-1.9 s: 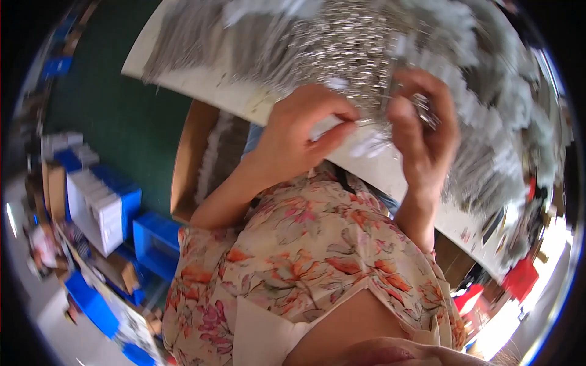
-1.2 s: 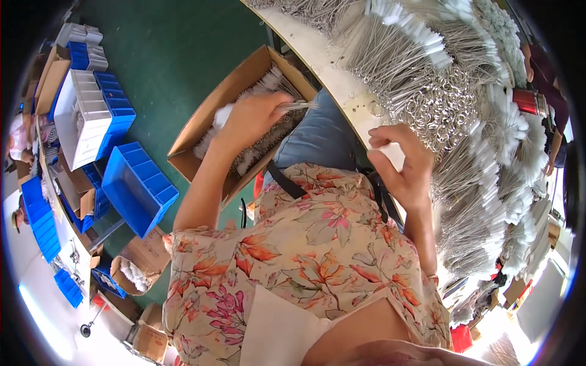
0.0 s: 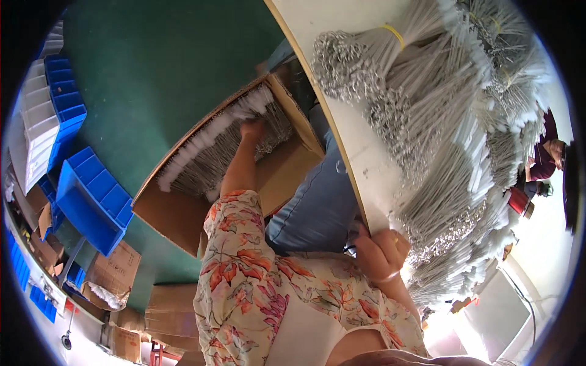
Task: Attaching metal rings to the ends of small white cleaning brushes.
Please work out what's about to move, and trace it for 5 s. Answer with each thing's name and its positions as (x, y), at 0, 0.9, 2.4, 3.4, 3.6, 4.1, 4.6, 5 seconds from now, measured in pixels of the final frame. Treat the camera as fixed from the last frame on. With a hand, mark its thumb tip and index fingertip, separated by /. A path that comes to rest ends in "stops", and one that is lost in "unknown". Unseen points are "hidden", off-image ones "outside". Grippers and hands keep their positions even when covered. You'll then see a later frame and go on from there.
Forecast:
open cardboard box of brushes: (224, 165) (224, 165) (224, 165) (248, 156) (252, 154) (222, 147) (286, 219) (286, 219)
left hand: (265, 122)/(264, 128) (274, 104)/(265, 101) (249, 165)/(253, 151) (198, 154)/(186, 150) (201, 153)/(193, 149) (230, 186)/(226, 187) (329, 335)/(358, 315) (533, 80)/(533, 72)
right hand: (362, 228)/(362, 239) (365, 240)/(361, 253) (425, 298)/(431, 290) (389, 186)/(396, 218) (393, 187)/(400, 220) (361, 182)/(374, 200) outside (436, 355)/(437, 353)

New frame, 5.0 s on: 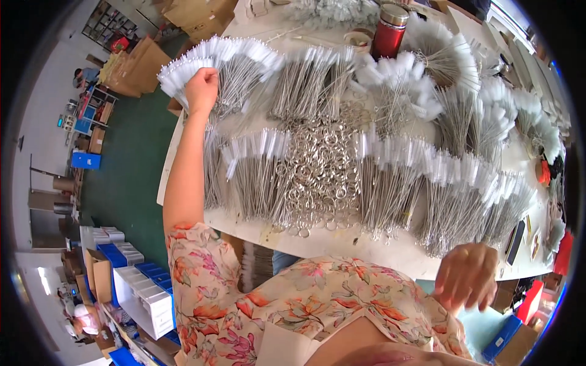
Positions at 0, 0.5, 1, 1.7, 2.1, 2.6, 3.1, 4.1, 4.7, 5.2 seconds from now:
bunch of white cleaning brushes: hidden hidden (406, 78) (504, 101) (501, 129) (500, 126) (475, 87) (371, 149) (374, 233) (368, 277)
few thin white brushes: hidden hidden (213, 62) (288, 73) (288, 71) (288, 76) (292, 68) (350, 142) hidden hidden
left hand: (218, 74)/(217, 70) (224, 75)/(216, 74) (222, 71)/(216, 71) (291, 86)/(284, 87) (288, 84)/(282, 86) (284, 88)/(282, 89) (288, 70)/(293, 68) (371, 169)/(371, 164) (337, 217)/(326, 191) (353, 273)/(353, 262)
right hand: (482, 309)/(469, 307) (433, 204)/(428, 198) (402, 78)/(402, 81) (504, 105)/(504, 107) (495, 139)/(498, 144) (497, 135)/(502, 139) (478, 92)/(472, 88) (356, 173)/(355, 154) (373, 213)/(363, 213) (358, 264)/(354, 268)

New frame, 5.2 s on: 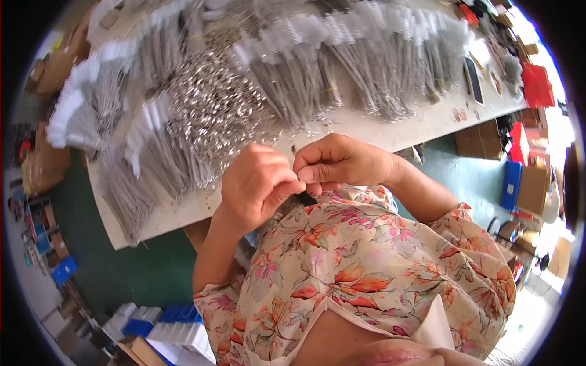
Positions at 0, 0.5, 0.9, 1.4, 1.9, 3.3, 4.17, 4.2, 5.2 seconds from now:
bunch of white cleaning brushes: (325, 183) (397, 130) (375, 131) (328, 123) (310, 136) (269, 156) (334, 159) (334, 159) (319, 152)
metal ring: hidden hidden (197, 101) (220, 108) (254, 139) (237, 153) hidden hidden (272, 177)
left hand: (303, 190)/(290, 177) (243, 102)/(243, 91) (202, 99)/(201, 98) (214, 111)/(218, 103) (243, 130)/(243, 116) (235, 165)/(224, 138) (113, 216)/(113, 214) (108, 225)/(108, 225) (129, 171)/(129, 167)
right hand: (300, 176)/(302, 185) (349, 149)/(352, 147) (303, 140)/(307, 137) (272, 122)/(271, 122) (269, 148)/(265, 145) (248, 151)/(251, 158) (298, 171)/(291, 170) (299, 173)/(289, 173) (281, 95)/(278, 92)

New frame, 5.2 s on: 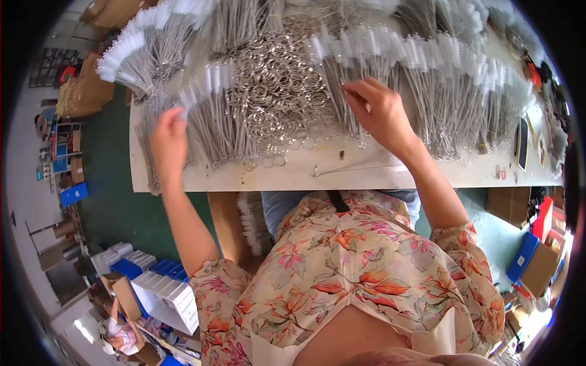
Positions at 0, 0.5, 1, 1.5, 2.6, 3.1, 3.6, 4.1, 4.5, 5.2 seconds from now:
bunch of white cleaning brushes: hidden (338, 69) (345, 55) (383, 56) (524, 100) (418, 51) (351, 163) (358, 153) (445, 183) (367, 170)
few thin white brushes: (181, 112) (200, 111) (188, 101) (196, 91) (200, 90) (362, 49) hidden hidden hidden hidden
left hand: (177, 117)/(179, 113) (210, 116)/(208, 117) (202, 114)/(199, 116) (196, 105)/(194, 96) (209, 111)/(219, 106) (378, 94)/(383, 80) (357, 125)/(368, 118) (332, 160)/(329, 123) (342, 183)/(332, 169) (303, 167)/(313, 156)
right hand: (352, 98)/(350, 94) (340, 74)/(350, 69) (346, 74)/(348, 75) (380, 62)/(363, 70) (516, 96)/(518, 97) (415, 64)/(393, 55) (377, 79)/(360, 80) (337, 146)/(334, 154) (411, 182)/(409, 178) (331, 174)/(329, 169)

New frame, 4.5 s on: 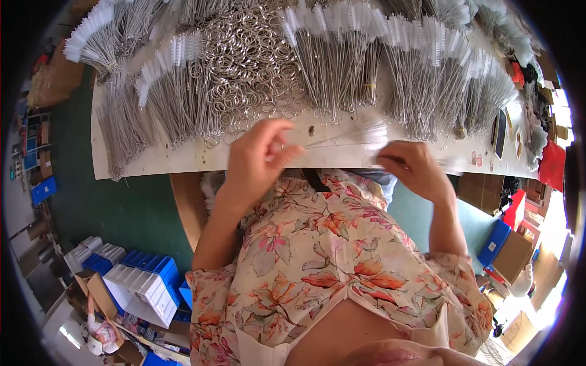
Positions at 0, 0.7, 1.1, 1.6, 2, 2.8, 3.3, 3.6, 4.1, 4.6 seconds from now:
bunch of white cleaning brushes: (348, 140) (335, 144) (312, 142) (297, 125) (317, 135) (311, 138) (295, 126) (273, 116) (276, 110) (149, 192)
metal ring: (280, 148) (276, 146) (283, 132) (279, 100) (270, 86) (279, 82) (263, 79) (257, 86) (256, 76) (116, 171)
bunch of white cleaning brushes: (421, 163) (338, 146) (322, 134) (307, 119) (312, 102) (307, 116) (297, 117) (275, 112) (277, 109) (150, 194)
left hand: (310, 161)/(298, 146) (265, 143)/(277, 130) (276, 135)/(293, 113) (268, 106)/(266, 68) (258, 94)/(272, 58) (256, 86)/(270, 52) (245, 68)/(256, 64) (244, 78)/(250, 67) (234, 66)/(252, 62) (90, 181)/(101, 165)
right hand: (384, 162)/(382, 157) (297, 150)/(295, 145) (303, 136)/(297, 146) (300, 112)/(295, 104) (308, 87)/(301, 88) (306, 88)/(301, 95) (301, 89)/(297, 94) (289, 93)/(286, 90) (283, 96)/(282, 90) (262, 134)/(265, 129)

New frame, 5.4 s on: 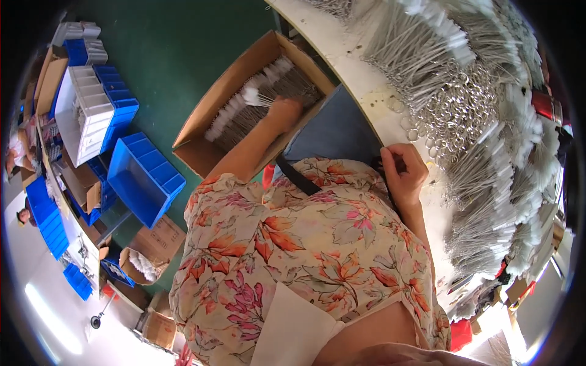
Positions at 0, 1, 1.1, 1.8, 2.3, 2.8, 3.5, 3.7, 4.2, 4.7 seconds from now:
few thin white brushes: hidden hidden hidden outside (493, 25) (484, 19) outside outside outside outside
small bunch of white brushes: hidden hidden hidden hidden hidden (529, 134) (543, 209) (523, 209) (532, 222) (525, 168)
left hand: (297, 112)/(297, 106) (246, 143)/(246, 144) (224, 118)/(225, 117) outside (488, 22)/(486, 25) (479, 25)/(473, 18) outside outside outside/(390, 13) (355, 11)/(359, 29)
right hand: (385, 149)/(390, 150) (395, 151)/(400, 153) (412, 153)/(417, 155) (474, 198)/(476, 198) (492, 188)/(496, 187) (526, 135)/(523, 137) (545, 205)/(543, 204) (521, 208)/(517, 214) (531, 221)/(530, 223) (517, 171)/(519, 170)

